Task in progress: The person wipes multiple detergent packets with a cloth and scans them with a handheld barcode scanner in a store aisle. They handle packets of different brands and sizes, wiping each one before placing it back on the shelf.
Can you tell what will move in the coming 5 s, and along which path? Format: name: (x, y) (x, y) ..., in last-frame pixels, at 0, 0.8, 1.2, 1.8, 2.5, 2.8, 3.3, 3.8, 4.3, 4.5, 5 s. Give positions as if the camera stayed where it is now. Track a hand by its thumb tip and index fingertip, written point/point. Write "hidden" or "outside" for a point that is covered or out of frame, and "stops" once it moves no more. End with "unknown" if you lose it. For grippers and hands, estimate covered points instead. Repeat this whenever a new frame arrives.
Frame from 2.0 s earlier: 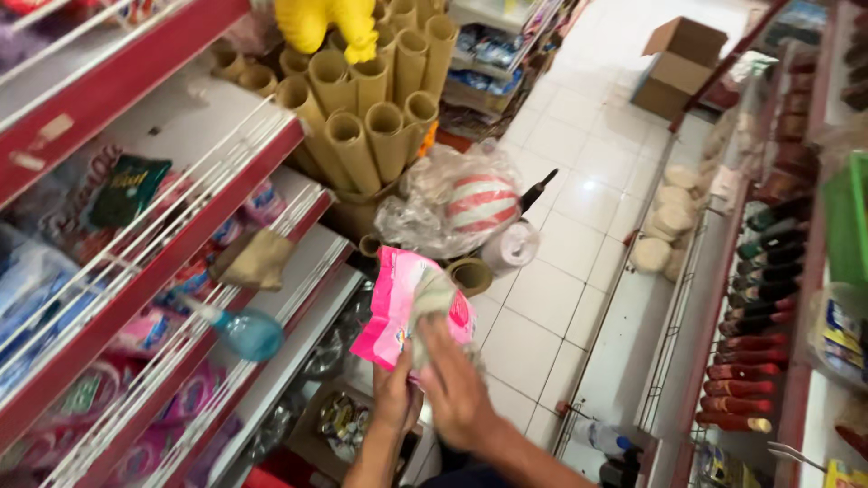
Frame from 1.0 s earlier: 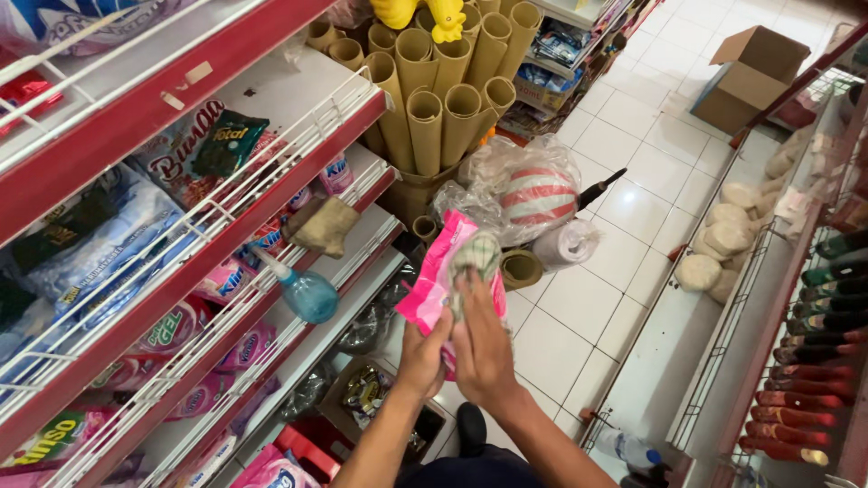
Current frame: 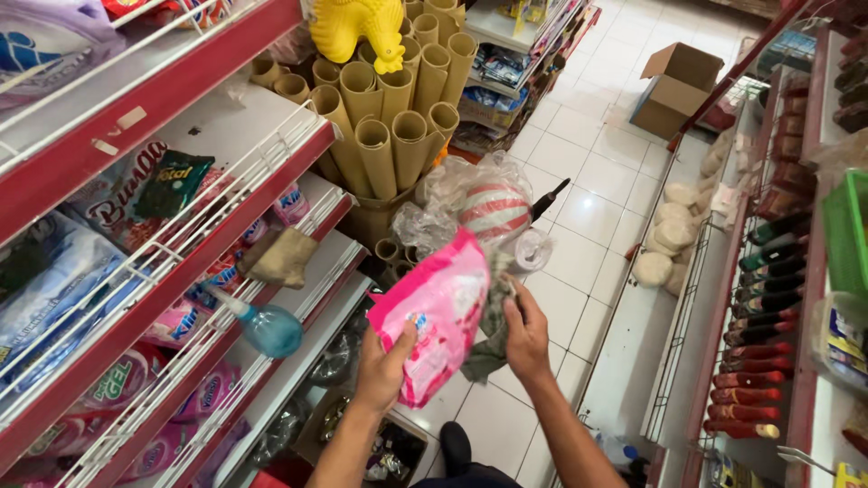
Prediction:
pink Easy detergent packet: (431, 316) (396, 345) (388, 392) (380, 405) (373, 432) (331, 472) (312, 452) (344, 307) (348, 331) (359, 365) outside
checked cleaning cloth: (494, 319) (485, 377) (460, 368) (426, 364) (390, 363) (400, 408) (381, 385) (349, 144) (325, 153) stops
left hand: (410, 327)/(410, 303) (450, 391)/(433, 364) (366, 414)/(394, 383) (357, 420)/(385, 384) (336, 449)/(361, 410) outside/(302, 458) outside/(278, 448) (312, 343)/(313, 310) (312, 381)/(313, 349) (307, 415)/(317, 380) outside
right hand: (503, 309)/(502, 284) (432, 399)/(437, 358) (457, 370)/(453, 343) (423, 368)/(429, 335) (413, 400)/(406, 363) (402, 411)/(396, 386) (390, 409)/(382, 380) (363, 165)/(367, 143) (364, 273)/(336, 248) (350, 321)/(318, 315) (305, 453)/(265, 425)

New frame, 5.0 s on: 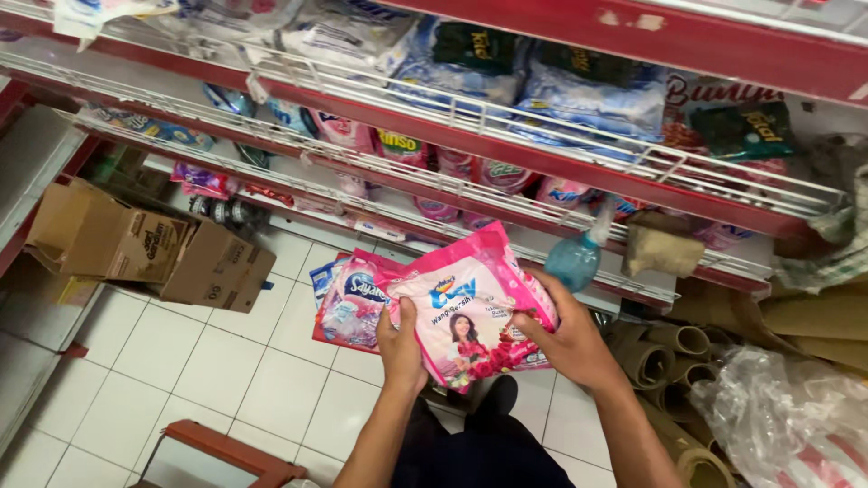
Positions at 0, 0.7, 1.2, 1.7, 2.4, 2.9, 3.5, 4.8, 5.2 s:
pink Easy detergent packet: (468, 309) (429, 314) (492, 289) (528, 276) (542, 253) (503, 54) outside outside outside
left hand: (405, 304)/(408, 296) (389, 325)/(378, 291) (451, 328)/(428, 276) (474, 315)/(458, 274) (489, 291)/(456, 253) (405, 150)/(326, 121) outside outside outside
right hand: (514, 320)/(523, 273) (482, 303)/(481, 279) (544, 290)/(544, 241) (578, 301)/(579, 267) (581, 323)/(625, 266) (578, 203)/(674, 126) (581, 0)/outside outside outside

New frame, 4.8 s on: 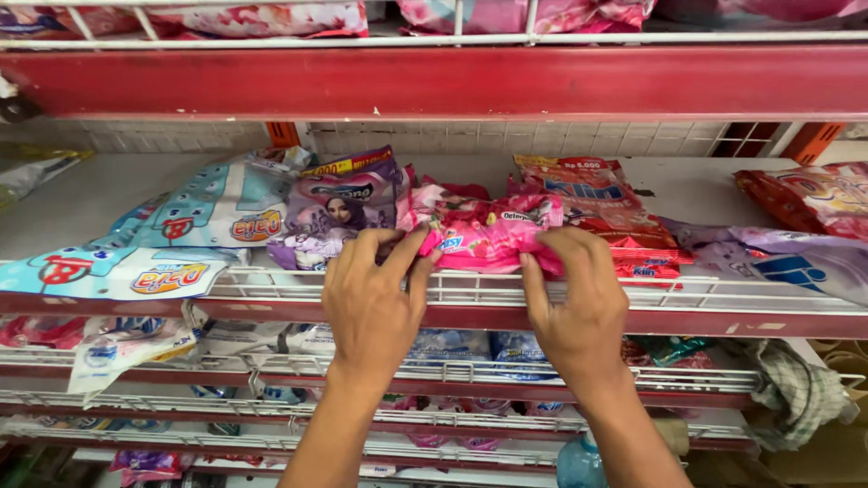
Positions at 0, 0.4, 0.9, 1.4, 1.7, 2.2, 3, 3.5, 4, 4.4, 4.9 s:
left hand: (432, 257)/(424, 230) (467, 269)/(436, 239) (488, 295)/(447, 248) (486, 307)/(471, 255) (363, 456)/(364, 450) outside outside outside outside outside outside
right hand: (523, 252)/(544, 231) (509, 262)/(531, 251) (491, 283)/(506, 237) (495, 290)/(510, 254) (492, 398)/(483, 398) outside outside outside outside outside outside

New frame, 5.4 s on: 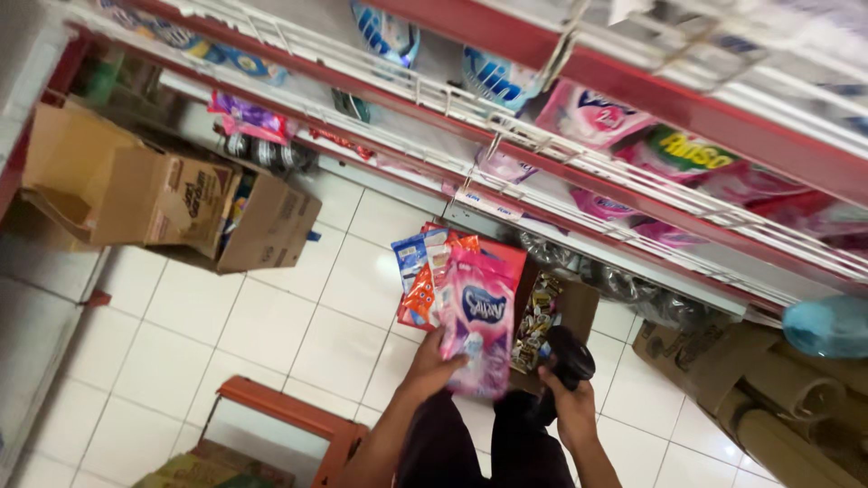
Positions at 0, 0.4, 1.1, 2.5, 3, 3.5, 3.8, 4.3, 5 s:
pink and purple Sayang detergent packet: (479, 323) (494, 364) (498, 363) (434, 333) (409, 327) (387, 349) (395, 335) (405, 322) (477, 379)
black handheld barcode scanner: (567, 363) (593, 370) (525, 408) (593, 456) (580, 404) (495, 340) (473, 293) (461, 269) (480, 314)
left hand: (468, 356)/(448, 321) (458, 407)/(432, 340) (481, 392)/(508, 384) (427, 369)/(419, 308) (412, 357)/(392, 297) (391, 357)/(365, 315) (401, 342)/(376, 303) (415, 328)/(390, 294) (434, 408)/(421, 356)
right hand: (541, 372)/(547, 362) (549, 378)/(558, 356) (507, 418)/(518, 406) (561, 447)/(556, 430) (569, 393)/(548, 382) (483, 339)/(492, 344) (460, 305)/(474, 297) (452, 290)/(471, 286) (534, 379)/(529, 343)

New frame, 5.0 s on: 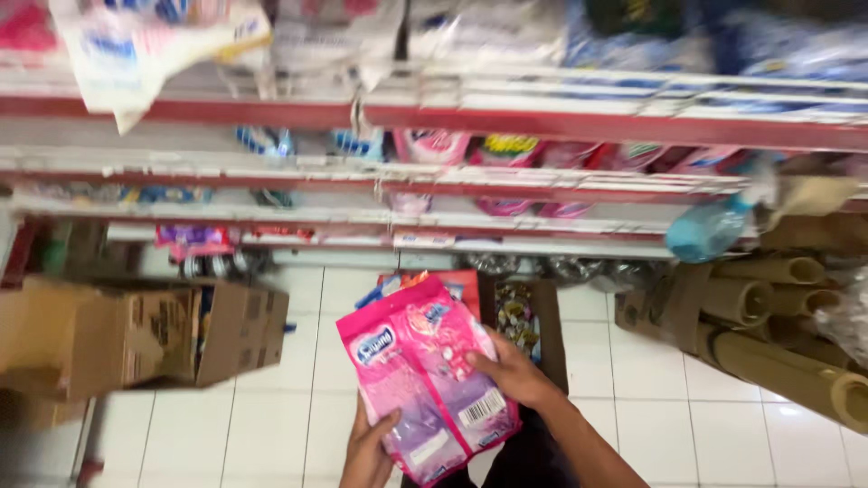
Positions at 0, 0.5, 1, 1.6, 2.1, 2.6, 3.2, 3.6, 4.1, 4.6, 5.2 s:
pink and purple Sayang detergent packet: (429, 377) (538, 333) (580, 380) (506, 394) (459, 423) (296, 376) (388, 357) (320, 352) outside hidden hidden
left hand: (397, 413)/(379, 375) (539, 393)/(530, 355) (486, 369)/(458, 311) (421, 417)/(416, 385) (392, 453)/(387, 412) (257, 402)/(242, 357) (317, 358)/(334, 320) (261, 378)/(262, 349) outside unknown
right hand: (467, 355)/(461, 330) (557, 417)/(570, 347) (622, 376)/(599, 356) (580, 324)/(558, 297) (528, 337)/(507, 310) (403, 410)/(414, 355) (485, 404)/(490, 379) (425, 373)/(435, 326) (272, 310)/(299, 229) outside outside

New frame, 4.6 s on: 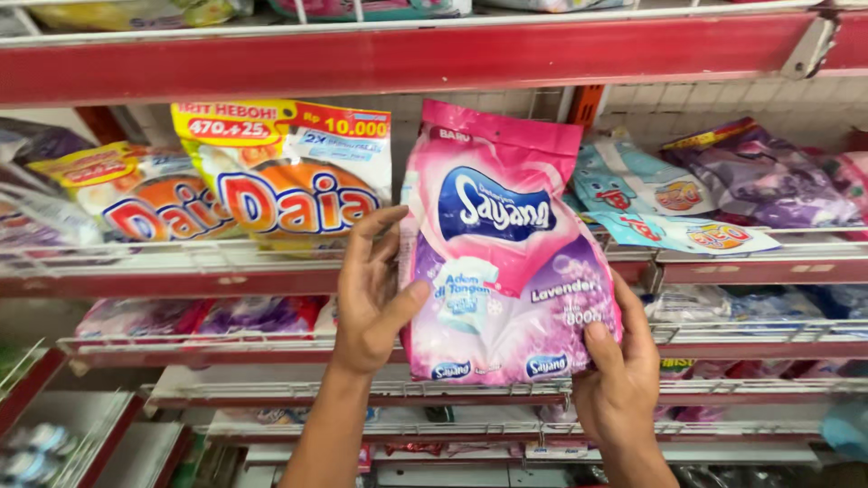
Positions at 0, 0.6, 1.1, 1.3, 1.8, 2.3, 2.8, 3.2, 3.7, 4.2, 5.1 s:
pink and purple Sayang detergent packet: (502, 244) (543, 208) (489, 170) (471, 163) (468, 163) (477, 170) hidden hidden hidden hidden hidden
left hand: (416, 285)/(395, 214) (485, 293)/(494, 248) (454, 241)/(460, 198) (457, 232)/(450, 185) (478, 251)/(461, 194) (493, 271)/(479, 221) outside outside outside/(559, 485) outside outside
right hand: (595, 323)/(602, 272) (616, 249)/(647, 203) (545, 231)/(561, 203) (525, 239)/(538, 206) (516, 248)/(529, 210) (524, 273)/(546, 233) outside outside outside outside outside

